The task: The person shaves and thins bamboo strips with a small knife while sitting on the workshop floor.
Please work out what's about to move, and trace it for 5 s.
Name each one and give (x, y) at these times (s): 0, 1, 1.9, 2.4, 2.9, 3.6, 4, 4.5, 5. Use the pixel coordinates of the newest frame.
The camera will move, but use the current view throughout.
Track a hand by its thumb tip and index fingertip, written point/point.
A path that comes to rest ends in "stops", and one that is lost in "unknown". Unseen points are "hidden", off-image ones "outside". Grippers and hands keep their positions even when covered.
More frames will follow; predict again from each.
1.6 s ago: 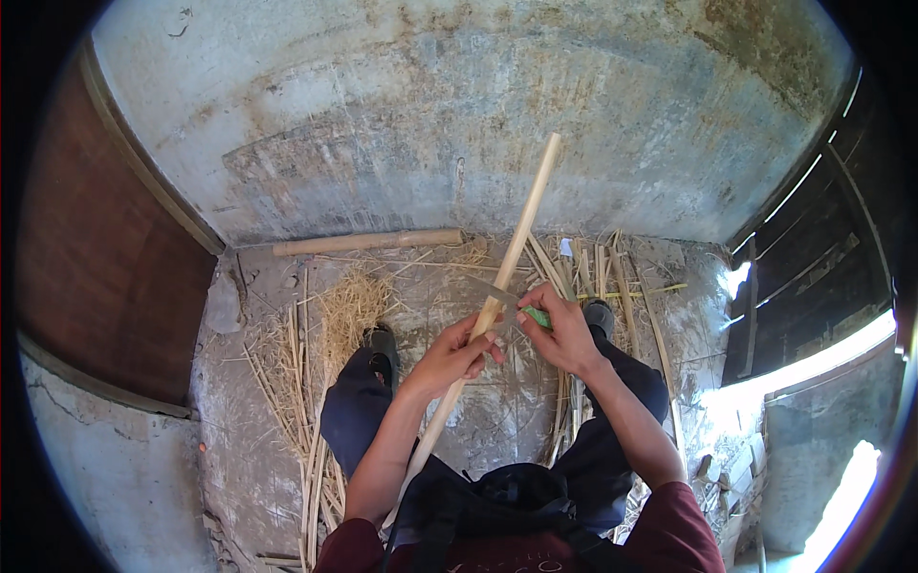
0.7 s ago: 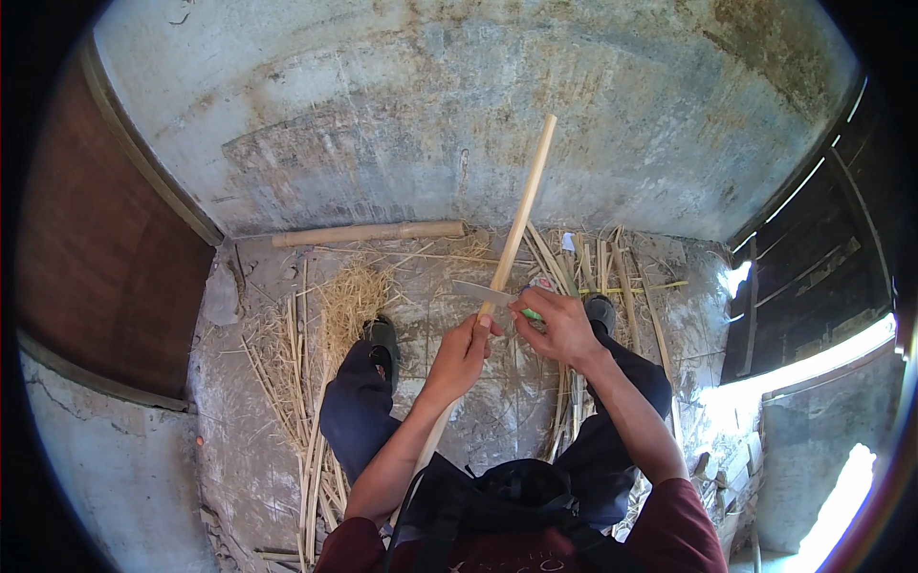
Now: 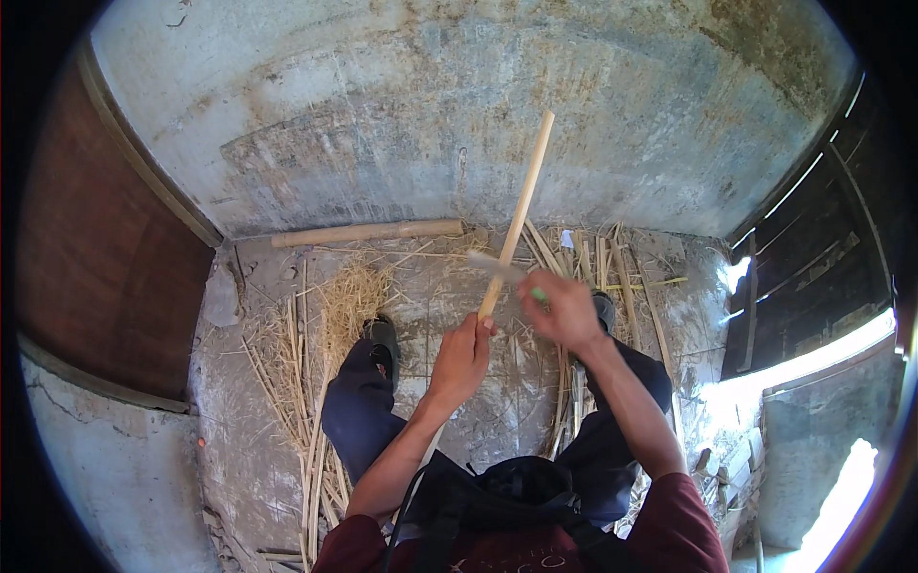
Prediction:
small green-handled knife: (516, 279) (496, 303) (501, 302) (504, 295) (616, 207) (512, 297) (504, 301) (561, 249) (505, 302)
left hand: (485, 319)/(487, 330) (487, 326)/(489, 326) (486, 324)/(482, 315) (489, 326)/(485, 317) (483, 323)/(482, 317) (482, 314)/(498, 321) (493, 324)/(498, 328) (493, 328)/(503, 340) (488, 323)/(501, 337)
right hand: (527, 294)/(528, 289) (509, 315)/(511, 308) (516, 316)/(519, 309) (514, 313)/(515, 306) (617, 224)/(619, 221) (533, 305)/(522, 292) (527, 308)/(522, 298) (573, 262)/(570, 258) (528, 309)/(522, 299)

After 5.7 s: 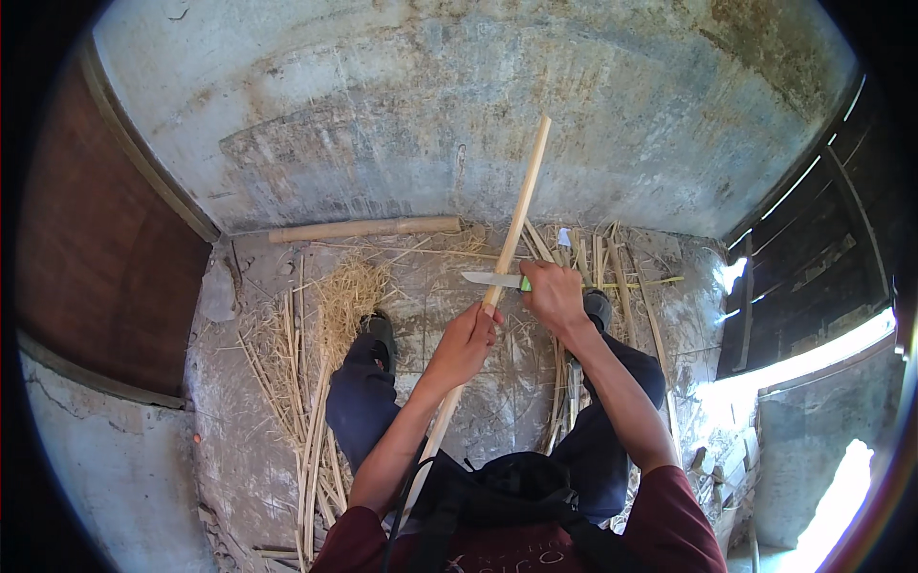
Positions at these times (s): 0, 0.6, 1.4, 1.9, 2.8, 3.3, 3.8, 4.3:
small green-handled knife: (509, 281) (557, 261) (507, 289) (525, 268) (529, 254) (510, 286) stops
right hand: (530, 289)/(528, 275) (556, 265)/(559, 252) (517, 303)/(525, 294) (533, 277)/(540, 272) (538, 267)/(546, 265) (521, 299)/(532, 294) stops

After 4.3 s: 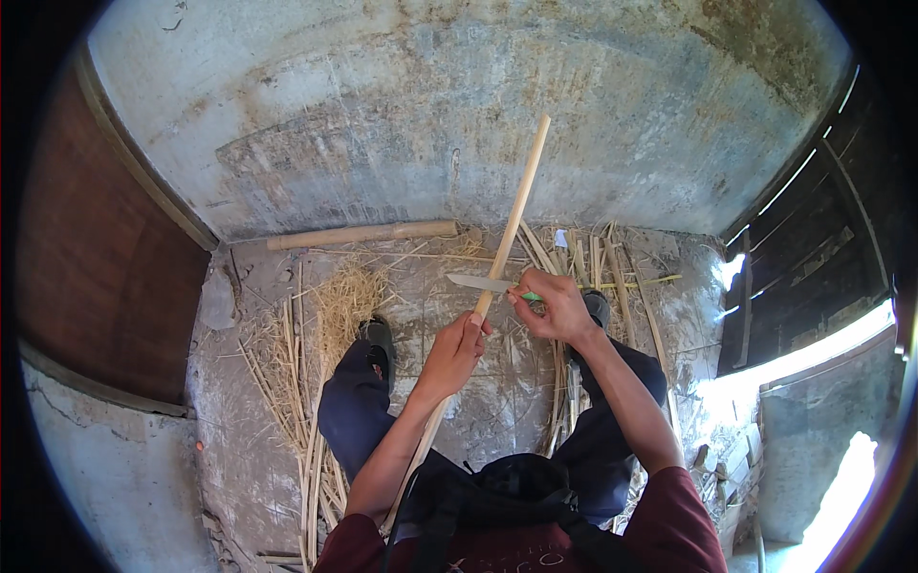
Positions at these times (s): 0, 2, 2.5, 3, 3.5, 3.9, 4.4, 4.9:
long bamboo strip: (480, 308) (481, 318) (493, 324) (489, 323) (488, 324) (489, 321) (484, 322) (485, 313)
small green-handled knife: (503, 286) (516, 283) (526, 268) (506, 300) (501, 303) (518, 277) (501, 300) (505, 295)
left hand: (476, 314)/(485, 338) (497, 327)/(489, 342) (503, 338)/(493, 341) (512, 345)/(490, 355) (508, 338)/(495, 356) (503, 340)/(492, 349) (502, 338)/(498, 349) (499, 330)/(488, 335)
right hand: (519, 299)/(524, 295) (526, 298)/(523, 287) (541, 287)/(533, 275) (525, 310)/(515, 297) (517, 315)/(509, 300) (526, 294)/(518, 283) (512, 310)/(506, 303) (514, 310)/(508, 299)

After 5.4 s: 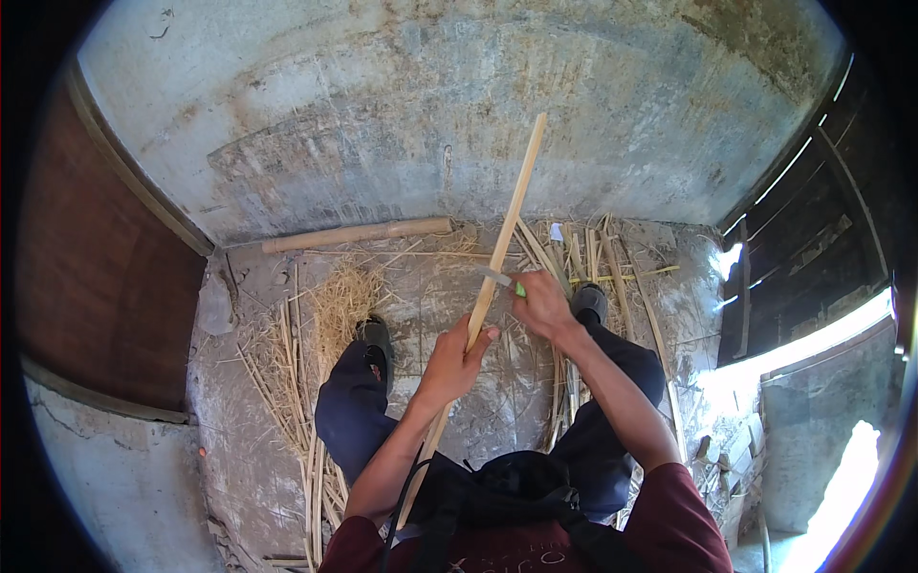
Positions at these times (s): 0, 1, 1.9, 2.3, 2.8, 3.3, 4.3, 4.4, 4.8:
long bamboo strip: (480, 311) (488, 312) (501, 315) (504, 317) (492, 330) (485, 324) (502, 341) (502, 343) (472, 337)
small green-handled knife: (503, 281) (506, 285) (554, 240) (560, 227) (571, 214) (554, 216) (594, 199) (595, 200) (566, 258)
left hand: (493, 331)/(482, 330) (493, 329)/(485, 349) (505, 340)/(492, 357) (504, 348)/(494, 358) (489, 365)/(476, 375) (481, 365)/(470, 378) (492, 383)/(482, 390) (490, 385)/(480, 392) (471, 373)/(462, 387)
right hand: (518, 296)/(508, 280) (522, 296)/(507, 278) (561, 253)/(555, 236) (570, 246)/(567, 231) (572, 239)/(566, 229) (565, 228)/(561, 222) (602, 215)/(604, 215) (601, 217)/(604, 218) (566, 272)/(572, 271)

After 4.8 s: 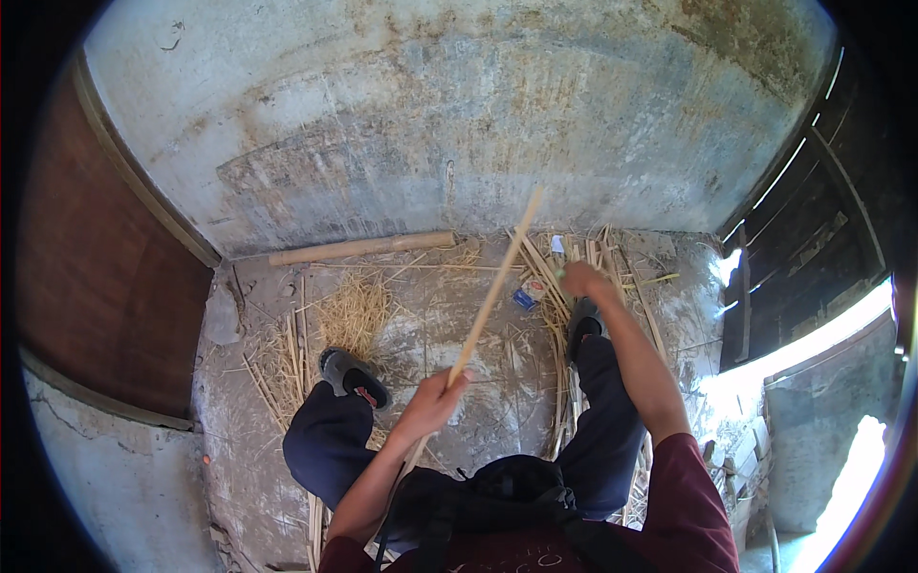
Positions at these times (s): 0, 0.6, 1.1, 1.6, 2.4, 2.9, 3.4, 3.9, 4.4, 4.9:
long bamboo strip: (470, 344) (416, 290) (461, 289) (460, 297) (459, 300) (460, 304) (464, 307) (464, 313) (462, 320) (479, 331)
small green-handled knife: (561, 268) (532, 252) (542, 210) (490, 274) (491, 279) (488, 287) (513, 254) (525, 230) (526, 224) (568, 201)
left hand: (470, 377)/(461, 392) (437, 289)/(434, 304) (465, 289)/(469, 311) (472, 302)/(466, 329) (469, 321)/(469, 327) (471, 326)/(467, 333) (471, 337)/(468, 338) (469, 346)/(460, 359) (466, 353)/(457, 365) (475, 374)/(461, 389)
right hand: (561, 281)/(567, 280) (525, 238)/(526, 238) (550, 222)/(555, 211) (502, 287)/(504, 272) (500, 290)/(505, 285) (498, 299)/(503, 293) (521, 262)/(527, 260) (533, 239)/(540, 239) (533, 233)/(541, 236) (571, 208)/(577, 211)

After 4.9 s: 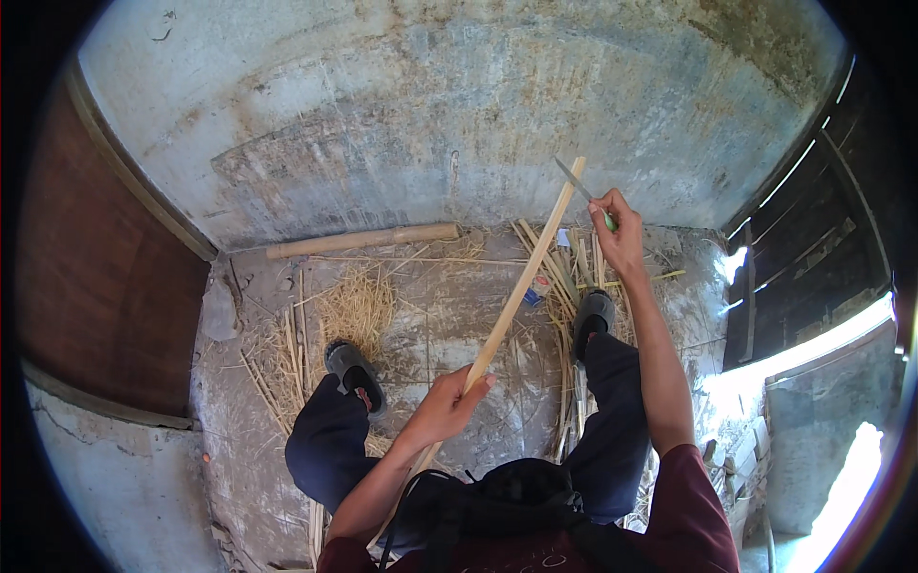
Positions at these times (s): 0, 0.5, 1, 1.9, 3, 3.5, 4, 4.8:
long bamboo strip: (496, 335) (501, 346) (468, 334) (473, 315) stops
small green-handled knife: (591, 199) (605, 193) (604, 200) (501, 300) (518, 282) (499, 298) (497, 298) (511, 272)
left hand: (491, 381)/(476, 396) (496, 388)/(483, 399) (473, 363)/(464, 383) (484, 329)/(479, 350) (480, 328)/(481, 345) (476, 330)/(478, 339) (477, 332)/(475, 342) (482, 330)/(479, 347)
right hand: (594, 206)/(600, 210) (610, 200)/(615, 204) (614, 203)/(611, 205) (518, 305)/(510, 297) (524, 295)/(528, 274) (510, 310)/(507, 291) (510, 311)/(506, 300) (513, 292)/(515, 280)

